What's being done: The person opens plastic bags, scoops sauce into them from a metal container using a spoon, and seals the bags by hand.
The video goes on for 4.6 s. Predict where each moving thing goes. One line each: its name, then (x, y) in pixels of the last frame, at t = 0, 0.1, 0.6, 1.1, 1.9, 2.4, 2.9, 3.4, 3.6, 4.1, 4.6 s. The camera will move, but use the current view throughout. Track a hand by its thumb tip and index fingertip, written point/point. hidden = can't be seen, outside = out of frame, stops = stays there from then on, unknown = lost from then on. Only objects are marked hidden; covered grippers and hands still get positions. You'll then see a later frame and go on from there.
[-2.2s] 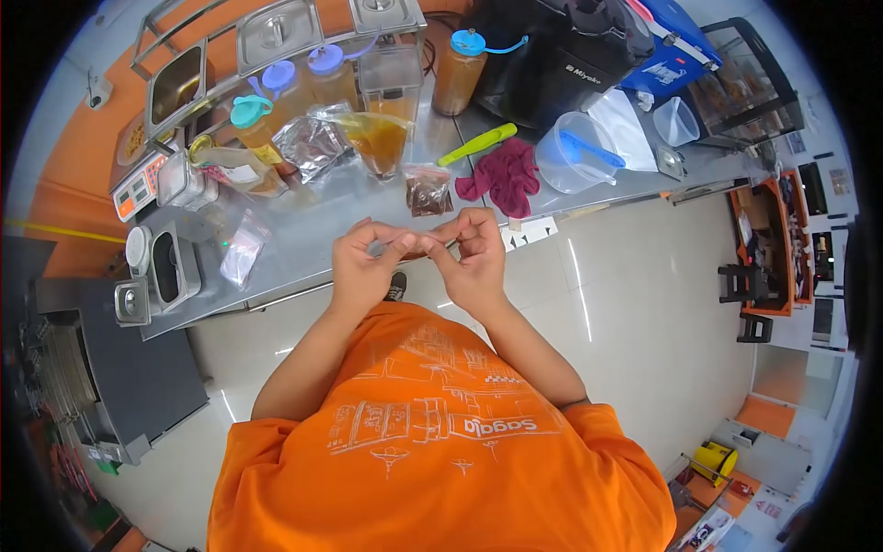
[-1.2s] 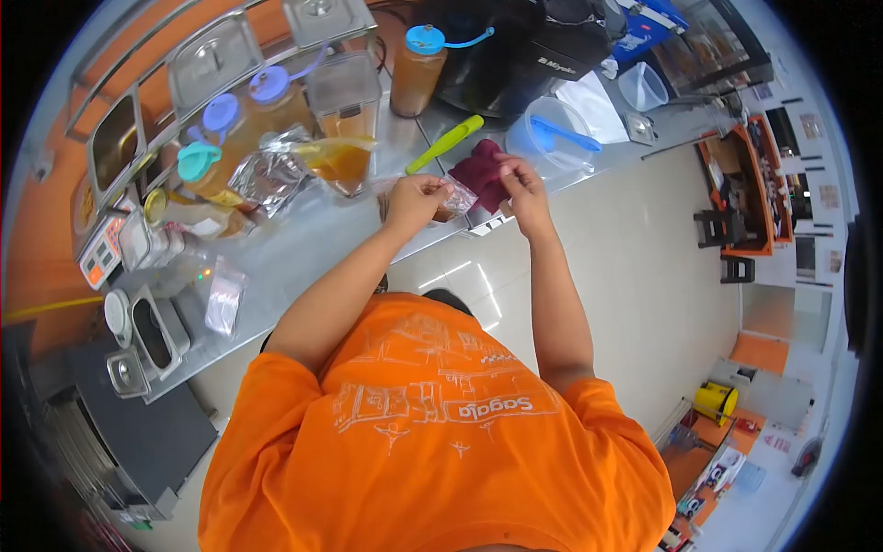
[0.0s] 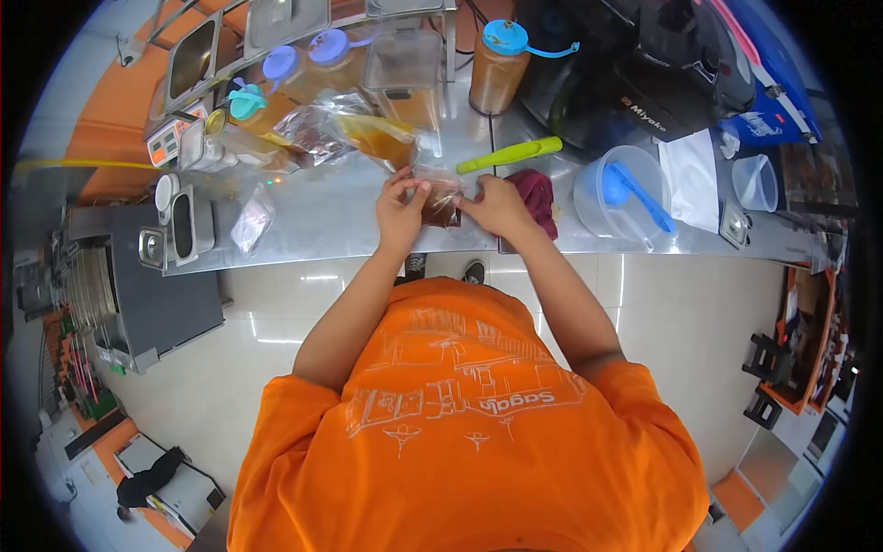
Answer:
small zip bag of brown sauce: (440, 206) (441, 205) (435, 210) (402, 219) (395, 208) (377, 214) (387, 221) (377, 219) (357, 220) (372, 222) (361, 221)
left hand: (424, 181)/(420, 174) (423, 179)/(415, 172) (422, 196)/(412, 176) (390, 212)/(392, 205) (385, 201)/(388, 193) (368, 204)/(368, 190) (371, 208)/(377, 202) (368, 209)/(372, 202) (350, 206)/(352, 195) (362, 213)/(365, 205) (343, 207)/(348, 194)
right hand: (457, 196)/(478, 180) (444, 196)/(466, 179) (443, 203)/(456, 186) (445, 199)/(442, 176) (418, 203)/(414, 187) (438, 180)/(449, 164) (427, 194)/(432, 187) (400, 214)/(400, 211) (440, 188)/(447, 177) (433, 185)/(445, 171) (386, 211)/(378, 197)

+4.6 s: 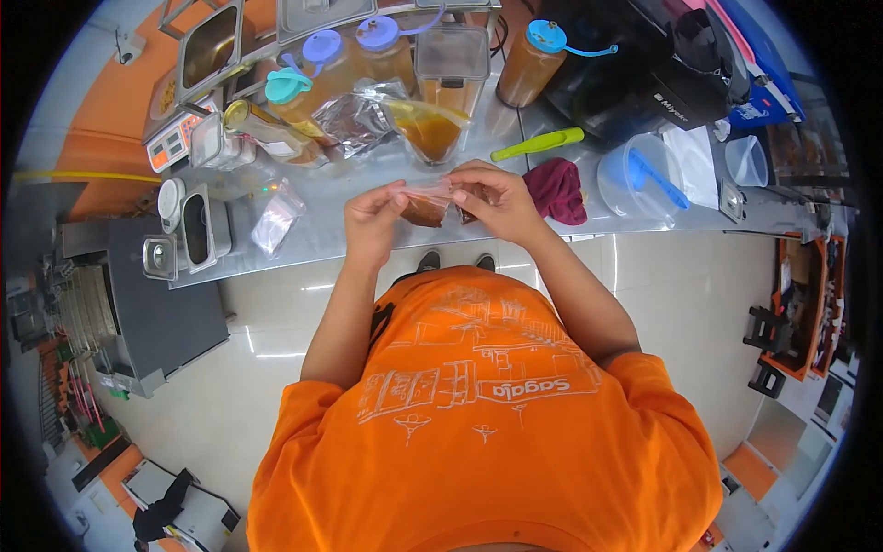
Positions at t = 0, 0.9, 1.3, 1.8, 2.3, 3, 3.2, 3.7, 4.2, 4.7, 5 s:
small zip bag of brown sauce: (425, 206) (427, 217) (426, 219) (422, 227) (383, 241) (435, 223) (436, 216) (418, 233) (382, 238) (410, 243) (474, 250)
small zip bag of brown sauce: (468, 192) (468, 192) (468, 192) (468, 192) (468, 192) (468, 192) (468, 192) (468, 192) (477, 190) (452, 202) hidden
left hand: (402, 192)/(403, 180) (415, 202)/(411, 186) (419, 204)/(418, 191) (408, 214)/(409, 204) (368, 228)/(370, 223) (413, 215)/(415, 213) (418, 214)/(420, 209) (400, 219)/(399, 213) (373, 227)/(367, 203) (406, 231)/(403, 229) (467, 229)/(466, 227)
right hand: (455, 193)/(447, 179) (450, 204)/(454, 196) (448, 208)/(451, 202) (470, 183)/(478, 162) (476, 176)/(487, 165) (469, 190)/(475, 189) (458, 207)/(461, 205) (443, 217)/(442, 209) (479, 177)/(490, 165) (469, 198)/(481, 184) (497, 243)/(517, 227)

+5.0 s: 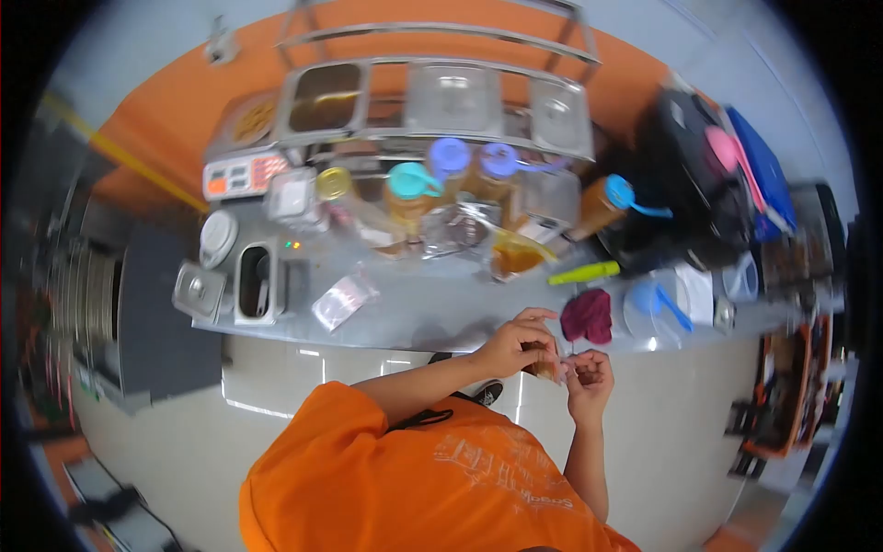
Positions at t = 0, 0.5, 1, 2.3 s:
small zip bag of brown sauce: (548, 368) (685, 446) (725, 486) hidden
left hand: (549, 353)/(549, 351) (697, 432)/(696, 428) (728, 478)/(730, 475) (812, 452)/(815, 448)
right hand: (562, 364)/(580, 353) (690, 451)/(708, 439) (726, 490)/(737, 485) (781, 450)/(782, 450)

